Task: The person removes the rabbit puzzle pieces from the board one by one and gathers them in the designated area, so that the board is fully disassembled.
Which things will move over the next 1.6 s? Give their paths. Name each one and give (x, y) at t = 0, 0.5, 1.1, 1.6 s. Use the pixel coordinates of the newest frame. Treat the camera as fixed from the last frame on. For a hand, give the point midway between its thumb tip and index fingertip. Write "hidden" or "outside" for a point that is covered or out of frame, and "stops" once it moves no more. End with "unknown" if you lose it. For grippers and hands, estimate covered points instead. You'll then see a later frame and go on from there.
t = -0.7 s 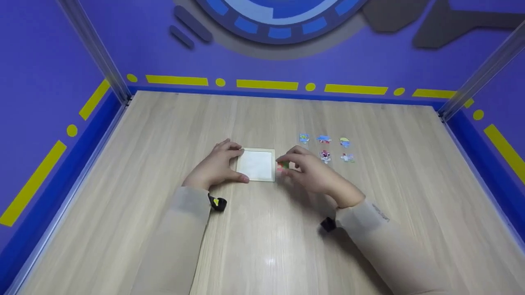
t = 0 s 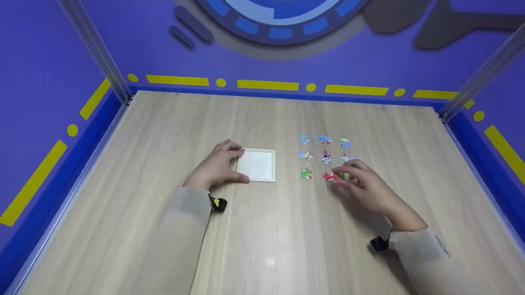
red and green puzzle piece: (338, 177) (359, 174) (355, 177) (355, 177)
right hand: (337, 179) (356, 176) (353, 180) (353, 181)

